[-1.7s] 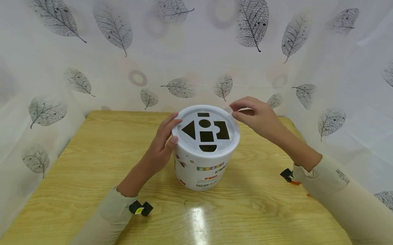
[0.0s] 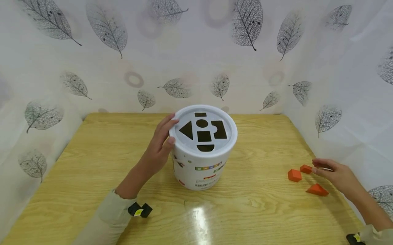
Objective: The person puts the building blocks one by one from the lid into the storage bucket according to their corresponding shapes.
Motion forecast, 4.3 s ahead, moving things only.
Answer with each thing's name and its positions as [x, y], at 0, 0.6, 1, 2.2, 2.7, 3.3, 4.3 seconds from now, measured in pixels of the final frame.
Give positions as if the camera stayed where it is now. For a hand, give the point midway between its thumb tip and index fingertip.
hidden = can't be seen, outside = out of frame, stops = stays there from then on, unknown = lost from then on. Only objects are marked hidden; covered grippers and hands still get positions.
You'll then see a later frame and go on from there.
small orange rectangular block: [306, 169] [305, 169] [305, 169] [283, 140] [266, 126] [240, 111] [200, 111]
right hand: [314, 166] [308, 169] [306, 168] [286, 139] [268, 125] [242, 109] [199, 109]

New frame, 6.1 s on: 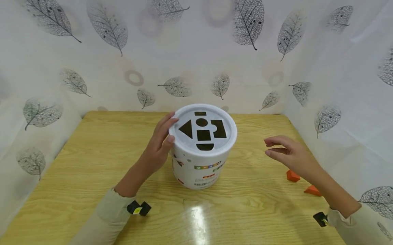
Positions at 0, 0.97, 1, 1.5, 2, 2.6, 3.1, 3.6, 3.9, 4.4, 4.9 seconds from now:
orange cube block: [293, 176] [293, 176] [293, 176] [294, 175] [292, 174] [284, 163] [271, 154] [263, 137] [250, 127] [214, 127] [205, 131]
right hand: [266, 147] [299, 170] [298, 170] [294, 173] [292, 172] [284, 161] [270, 154] [263, 137] [250, 127] [214, 126] [203, 130]

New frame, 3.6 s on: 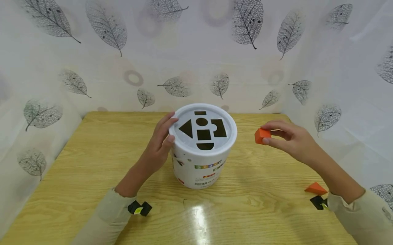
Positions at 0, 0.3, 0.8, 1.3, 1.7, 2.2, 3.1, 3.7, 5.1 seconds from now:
orange cube block: [262, 136] [250, 126] [214, 127] [205, 131] hidden hidden hidden hidden hidden
orange triangular block: [316, 189] [316, 189] [316, 189] [316, 189] [316, 189] [316, 189] [316, 189] [314, 187] [292, 177]
right hand: [263, 136] [250, 126] [213, 125] [203, 130] [207, 130] [252, 137] [313, 169] [315, 183] [292, 176]

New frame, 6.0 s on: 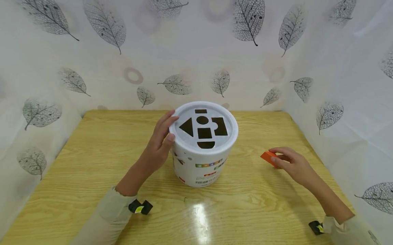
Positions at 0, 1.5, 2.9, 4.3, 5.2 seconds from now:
orange triangular block: [270, 158] [260, 138] [237, 122] [201, 120] [186, 122]
right hand: [271, 155] [260, 132] [238, 113] [204, 110] [188, 113]

